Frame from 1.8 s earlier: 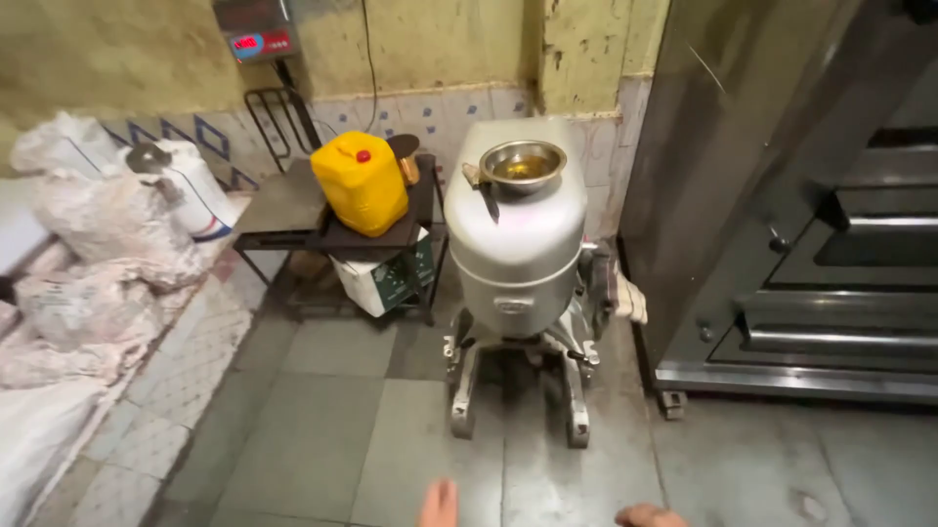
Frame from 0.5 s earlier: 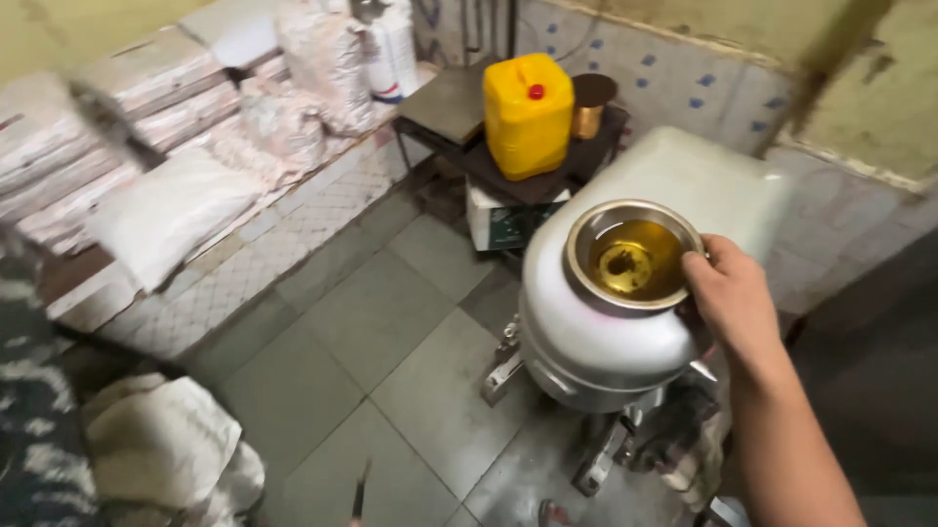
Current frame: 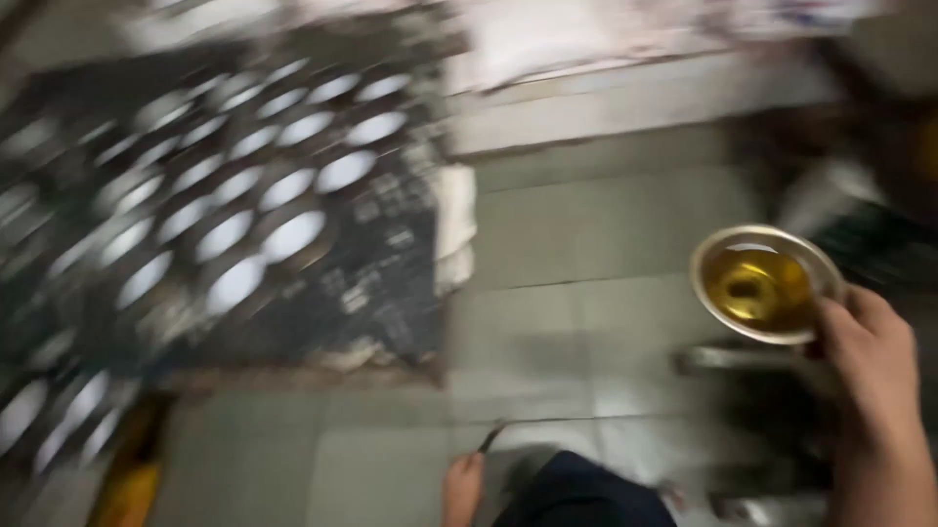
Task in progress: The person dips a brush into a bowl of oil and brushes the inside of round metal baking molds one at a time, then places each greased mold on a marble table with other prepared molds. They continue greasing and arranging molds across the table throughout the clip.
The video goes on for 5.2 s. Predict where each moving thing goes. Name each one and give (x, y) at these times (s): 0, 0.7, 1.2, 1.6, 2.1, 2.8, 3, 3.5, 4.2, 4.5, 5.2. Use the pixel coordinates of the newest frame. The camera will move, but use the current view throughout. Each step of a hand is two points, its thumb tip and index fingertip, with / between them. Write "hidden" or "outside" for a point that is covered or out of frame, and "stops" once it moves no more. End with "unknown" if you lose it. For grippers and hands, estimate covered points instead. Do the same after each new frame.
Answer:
steel bowl of oil: (765, 285) (333, 315) (281, 306) (310, 277) stops
pastry brush with dark handle: (488, 441) (234, 494) (77, 391) (83, 302) (196, 323) (277, 285) (265, 277) (247, 270) (224, 269) (178, 258) (154, 270)
dark round mold with paper liner: hidden (107, 264) (107, 264) (107, 264) (107, 264) (107, 264) (181, 271) (183, 278) (126, 229) (133, 229) (120, 239)
left hand: (473, 457)/(471, 461) (266, 512)/(270, 507) (139, 405)/(148, 402) (126, 320)/(141, 311) (256, 272)/(255, 242) (209, 231)/(209, 231) (164, 275)/(156, 285) (177, 299)/(181, 311) (196, 244)/(195, 223) (201, 253)/(205, 231) (186, 269)/(185, 247)
right hand: (807, 300)/(797, 290) (375, 306)/(380, 299) (316, 295)/(336, 279) (206, 348)/(216, 341) (270, 359)/(276, 359) (335, 330)/(344, 322) (324, 323)/(332, 312) (310, 314)/(319, 302) (296, 305)/(305, 299) (241, 289)/(251, 283) (222, 300)/(225, 305)

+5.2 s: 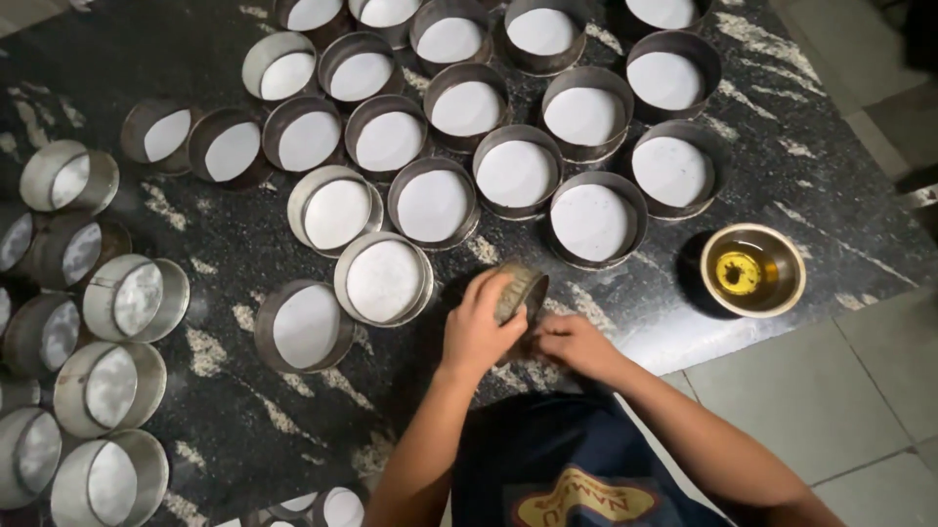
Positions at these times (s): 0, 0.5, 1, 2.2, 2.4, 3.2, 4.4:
pastry brush with dark handle: (533, 332) (536, 310) (526, 316) (495, 331) (488, 364) (565, 334) (594, 316)
dark round mold with paper liner: (514, 303) (507, 300) (489, 321) (450, 358) (433, 352) (191, 341) (188, 366)
left hand: (523, 312)/(502, 280) (518, 318)/(489, 282) (507, 333)/(475, 303) (474, 387)/(441, 357) (433, 375)/(398, 358) (219, 390)/(211, 398) (508, 523)/(504, 505)
right hand: (545, 337)/(546, 342) (542, 327)/(548, 323) (535, 327)/(535, 329) (504, 348)/(504, 349) (502, 365)/(497, 367) (595, 333)/(583, 332) (626, 323)/(616, 316)

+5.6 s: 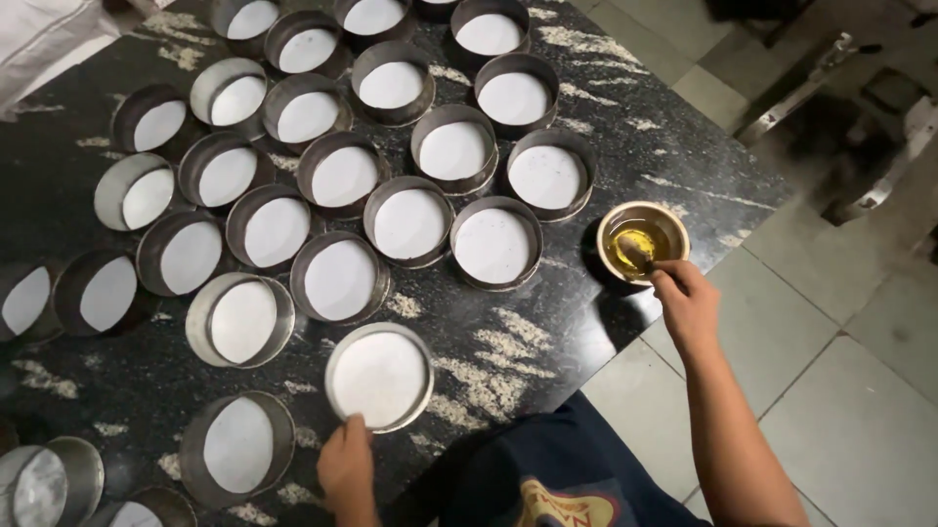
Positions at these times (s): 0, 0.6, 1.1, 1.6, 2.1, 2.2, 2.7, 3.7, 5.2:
pastry brush with dark handle: (646, 263) (647, 264) (560, 296) (459, 319) (444, 356) (444, 330) (440, 357) (418, 385) (678, 231)
silver round mold with paper liner: (380, 378) (417, 330) (422, 323) (399, 332) (377, 355) (371, 355) (364, 371) (336, 416) (175, 511)
left hand: (354, 417)/(370, 434) (408, 327)/(377, 301) (436, 297)/(406, 274) (440, 334)/(415, 304) (421, 352)/(391, 324) (421, 363)/(388, 331) (419, 363)/(389, 334) (392, 388)/(350, 374) (228, 489)/(259, 494)
right hand: (656, 275)/(655, 267) (654, 279)/(655, 271) (595, 297)/(587, 290) (467, 334)/(462, 331) (457, 364)/(450, 368) (457, 345)/(456, 344) (454, 370)/(449, 377) (426, 383)/(425, 377) (694, 240)/(687, 236)

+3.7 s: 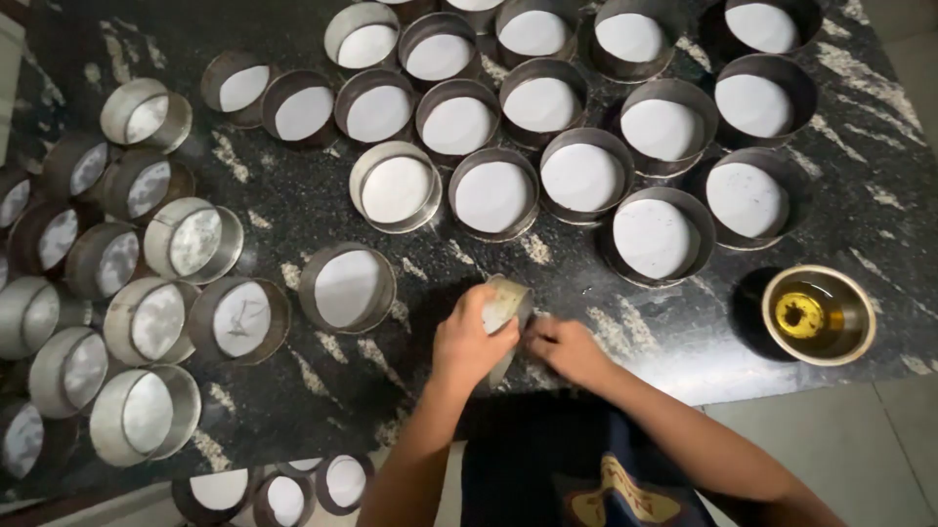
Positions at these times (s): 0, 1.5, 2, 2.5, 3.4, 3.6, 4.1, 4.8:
pastry brush with dark handle: (529, 335) (898, 332) (846, 340) (802, 327) (580, 304) (571, 318) (551, 350) (564, 309)
silver round mold with paper liner: (504, 322) (297, 324) (297, 337) stops
dark round mold with paper liner: (347, 288) (347, 288) (424, 299) (568, 290) (561, 295) (561, 290) (549, 305) (539, 306)
left hand: (513, 325)/(484, 294) (329, 329)/(346, 347) (396, 330)/(402, 346) (543, 279)/(521, 249) (560, 307)/(535, 272) (559, 310)/(543, 271) (551, 314)/(529, 274) (543, 331)/(526, 289)
right hand: (539, 337)/(539, 332) (916, 351)/(907, 342) (860, 354)/(860, 345) (845, 343)/(835, 333) (586, 324)/(584, 318) (581, 337)/(569, 336) (569, 339)/(566, 340) (565, 336)/(559, 342)

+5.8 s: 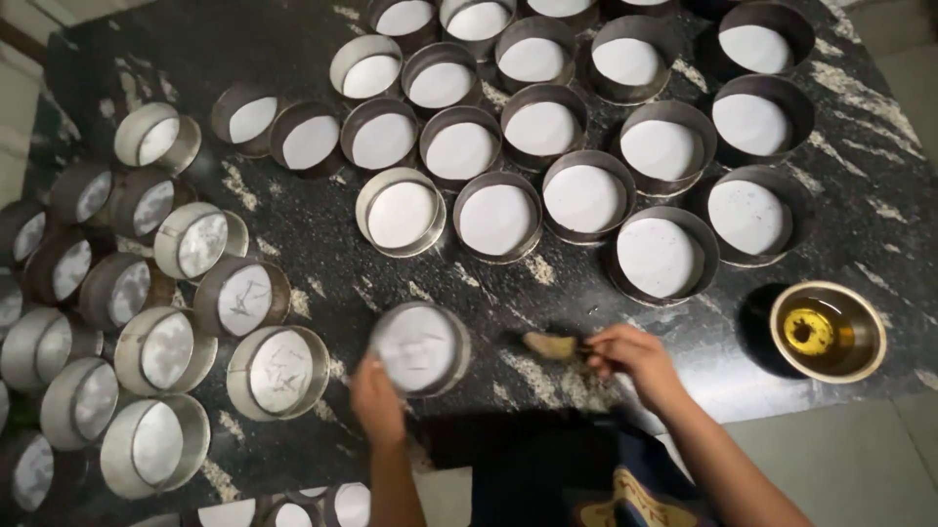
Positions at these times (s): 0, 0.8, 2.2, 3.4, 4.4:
pastry brush with dark handle: (575, 348) (817, 342) (595, 312) (584, 323) (555, 371)
dark round mold with paper liner: (419, 348) (370, 331) stops
silver round mold with paper liner: (400, 212) (394, 221) (588, 299) (563, 312) (548, 335)
left hand: (380, 363)/(375, 351) (397, 262)/(413, 274) (585, 313)/(577, 272) (559, 341)/(544, 295) (548, 350)/(525, 312)
right hand: (607, 352)/(592, 349) (828, 358)/(833, 350) (598, 337)/(592, 332) (584, 349)/(580, 347) (569, 368)/(564, 366)

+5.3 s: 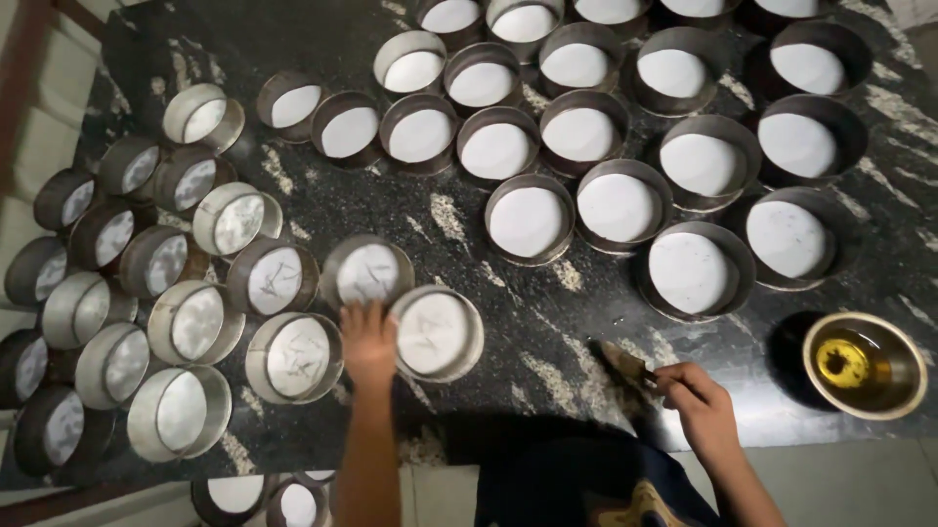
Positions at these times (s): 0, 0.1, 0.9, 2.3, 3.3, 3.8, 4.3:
pastry brush with dark handle: (645, 375) (655, 371) (900, 400) (635, 321) (599, 342) stops
dark round mold with paper liner: (366, 274) (361, 252) (373, 227) stops
silver round mold with paper liner: (435, 332) (417, 312) (401, 297) stops
dark round mold with paper liner: (529, 218) (529, 218) (522, 263) (610, 295) (567, 334) (566, 344) (574, 319)
left hand: (389, 317)/(370, 299) (385, 293)/(369, 277) (512, 295)/(517, 308) (621, 313)/(614, 273) (581, 326)/(560, 293) (583, 344)/(558, 305) (585, 338)/(563, 302)
right hand: (670, 384)/(660, 377) (685, 386)/(674, 378) (913, 422)/(917, 413) (636, 340)/(630, 331) (605, 354)/(603, 344) (609, 362)/(605, 355) (613, 358)/(603, 354)

